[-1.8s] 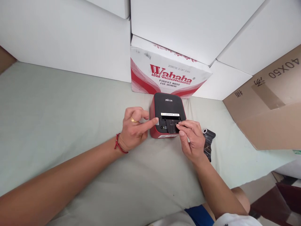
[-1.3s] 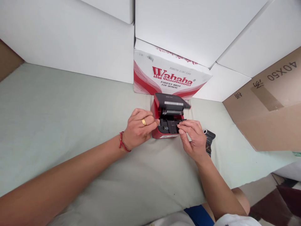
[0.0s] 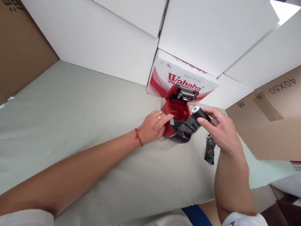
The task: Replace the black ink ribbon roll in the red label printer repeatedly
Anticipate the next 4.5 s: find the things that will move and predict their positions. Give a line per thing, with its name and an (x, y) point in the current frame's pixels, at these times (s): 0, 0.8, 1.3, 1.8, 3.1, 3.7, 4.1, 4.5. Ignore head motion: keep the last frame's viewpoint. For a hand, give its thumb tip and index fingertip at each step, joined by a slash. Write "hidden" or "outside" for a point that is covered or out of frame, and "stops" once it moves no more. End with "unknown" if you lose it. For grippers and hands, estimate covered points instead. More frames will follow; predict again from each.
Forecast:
black hinged lid of the red label printer: (182, 94) (182, 94) (182, 94) (182, 94) (182, 94) (182, 94) (182, 93) (182, 108)
black ink ribbon roll: (198, 116) (202, 153) stops
black ink ribbon roll: (211, 143) (212, 138) (217, 128) (209, 132) (177, 114) (180, 114) (179, 114) (185, 125)
left hand: (162, 123)/(174, 118) (161, 123)/(172, 119) (162, 122)/(172, 119) (160, 123)/(172, 119) (161, 122)/(172, 119) (178, 139)/(188, 136) (178, 139)/(186, 139) (178, 140)/(186, 140)
right hand: (198, 118)/(198, 113) (212, 137)/(210, 132) (218, 132)/(215, 124) (206, 135)/(198, 128) (185, 129)/(179, 121) (189, 147)/(184, 135) (193, 92)/(189, 83) (192, 119)/(183, 116)

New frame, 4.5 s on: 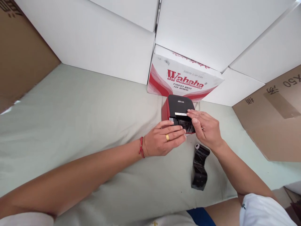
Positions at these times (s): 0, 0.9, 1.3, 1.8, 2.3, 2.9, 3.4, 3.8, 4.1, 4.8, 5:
black hinged lid of the red label printer: (181, 107) (181, 106) (184, 91) stops
black ink ribbon roll: (202, 154) (202, 154) (202, 154) (202, 154) (202, 154) (202, 154) (202, 154) (202, 151) (200, 153) (183, 110) (180, 110)
black ink ribbon roll: (183, 124) (189, 123) (189, 123) (189, 123) (183, 115) (217, 121) (205, 165) stops
left hand: (177, 141)/(186, 141) (161, 120)/(175, 118) (159, 119)/(171, 122) (161, 116)/(171, 123) (162, 117)/(168, 124) (159, 125)/(171, 120) (159, 125)/(172, 120) (159, 125)/(172, 120) (161, 122)/(165, 111) (164, 125)/(175, 119) (175, 139)/(188, 133)
right hand: (192, 118)/(183, 115) (197, 118)/(186, 120) (190, 130)/(186, 127) (189, 131)/(185, 129) (189, 127)/(184, 127) (281, 108)/(277, 114) (228, 170)/(221, 172) (204, 145)/(198, 143) (200, 150)/(193, 144) (183, 110)/(177, 104) (180, 110)/(175, 104)

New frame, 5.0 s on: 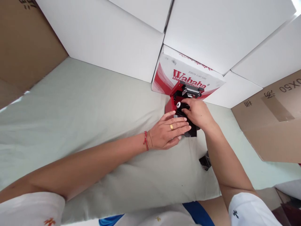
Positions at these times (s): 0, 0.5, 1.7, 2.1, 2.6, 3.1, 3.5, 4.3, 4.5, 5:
black hinged lid of the red label printer: (189, 90) (189, 90) (186, 105) (187, 106) (190, 91) stops
black ink ribbon roll: (184, 109) (187, 123) (187, 123) (187, 123) (187, 123) (183, 115) (194, 113) (197, 136) stops
black ink ribbon roll: (206, 161) (206, 161) (206, 161) (206, 161) (206, 161) (206, 161) (206, 161) (206, 161) (219, 150) (225, 146)
left hand: (179, 135)/(193, 130) (181, 136)/(190, 134) (169, 112)/(177, 110) (167, 118)/(178, 118) (167, 115)/(177, 120) (167, 116)/(174, 121) (166, 120)/(177, 117) stops
right hand: (184, 109)/(179, 103) (186, 100)/(182, 99) (193, 116)/(185, 116) (195, 127)/(187, 122) (193, 135)/(189, 126) (196, 129)/(191, 126) (245, 102)/(241, 102) (226, 151)/(220, 148) (217, 146)/(216, 143) (221, 148)/(215, 141)

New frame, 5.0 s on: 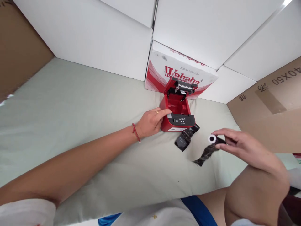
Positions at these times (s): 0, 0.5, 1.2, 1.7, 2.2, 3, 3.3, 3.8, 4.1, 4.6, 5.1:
black hinged lid of the red label printer: (182, 87) (182, 87) (182, 87) (182, 87) (181, 96) (180, 101) (180, 102) (182, 87) stops
black ink ribbon roll: (216, 141) (177, 106) (175, 109) (176, 108) (175, 109) (180, 119) (180, 119) (180, 119) (180, 119) (176, 111) (175, 111)
left hand: (159, 118)/(171, 113) (159, 118)/(172, 113) (159, 118)/(171, 112) (168, 128)/(183, 126) (169, 128)/(182, 128) (156, 116)/(175, 106) (160, 118)/(173, 116) (158, 113)/(169, 118) (159, 112)/(167, 119) (159, 114)/(167, 120) (159, 120)/(170, 116)
right hand: (215, 143)/(209, 136) (179, 108)/(172, 102) (187, 133)/(180, 123) (197, 110)/(190, 102) (196, 94)/(186, 93) (188, 116)/(180, 113) (189, 117)/(182, 113) (188, 124)/(182, 121) (187, 123)/(182, 122) (188, 122)/(183, 121) (188, 120)/(183, 112)

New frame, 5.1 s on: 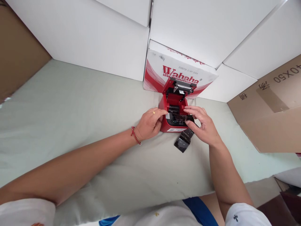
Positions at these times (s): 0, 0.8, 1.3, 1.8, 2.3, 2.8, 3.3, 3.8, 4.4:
black hinged lid of the red label printer: (180, 87) (180, 87) (180, 87) (180, 87) (180, 87) (180, 87) (180, 87) (180, 87) (177, 102)
black ink ribbon roll: (185, 137) (185, 137) (185, 137) (197, 146) (178, 108) (174, 109) (174, 110) (174, 110) (178, 120)
black ink ribbon roll: (174, 111) (213, 118) (208, 146) (204, 149) (200, 153) stops
left hand: (157, 120)/(169, 116) (156, 121)/(168, 114) (157, 120)/(168, 114) (157, 121)/(169, 114) (157, 120)/(169, 115) (156, 121)/(169, 114) (165, 127)/(176, 125) (167, 128)/(179, 129) (166, 128)/(177, 129)
right hand: (187, 120)/(182, 112) (242, 112)/(241, 118) (210, 137)/(206, 138) (201, 144)/(193, 142) (182, 110)/(174, 102) (176, 104)/(172, 97) (185, 132)/(182, 122) (200, 92)/(198, 80) (184, 114)/(177, 110)

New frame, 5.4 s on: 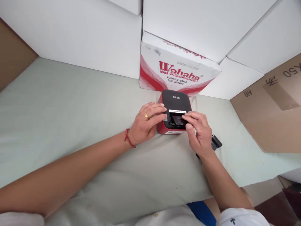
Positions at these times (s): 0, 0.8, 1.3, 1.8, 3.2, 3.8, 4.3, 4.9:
black hinged lid of the red label printer: (176, 102) (177, 89) (179, 85) (179, 85) (179, 85) (179, 85) (179, 85) (174, 99)
black ink ribbon roll: (177, 120) (173, 111) (178, 110) (211, 132) (201, 111) stops
black ink ribbon roll: (216, 143) (216, 143) (216, 143) (216, 143) (209, 120) (172, 106) (172, 107) (177, 120)
left hand: (155, 120)/(168, 118) (154, 116)/(164, 121) (155, 122)/(165, 121) (153, 124)/(164, 121) (153, 118)/(157, 114) (173, 135)/(180, 119) (169, 134)/(179, 124) (171, 132)/(183, 127)
right hand: (186, 125)/(179, 117) (183, 127)/(179, 120) (220, 93)/(216, 92) (237, 112)/(234, 111) (211, 122)/(197, 123) (174, 107)/(170, 103) (192, 86)/(185, 84) (194, 105)/(179, 106)

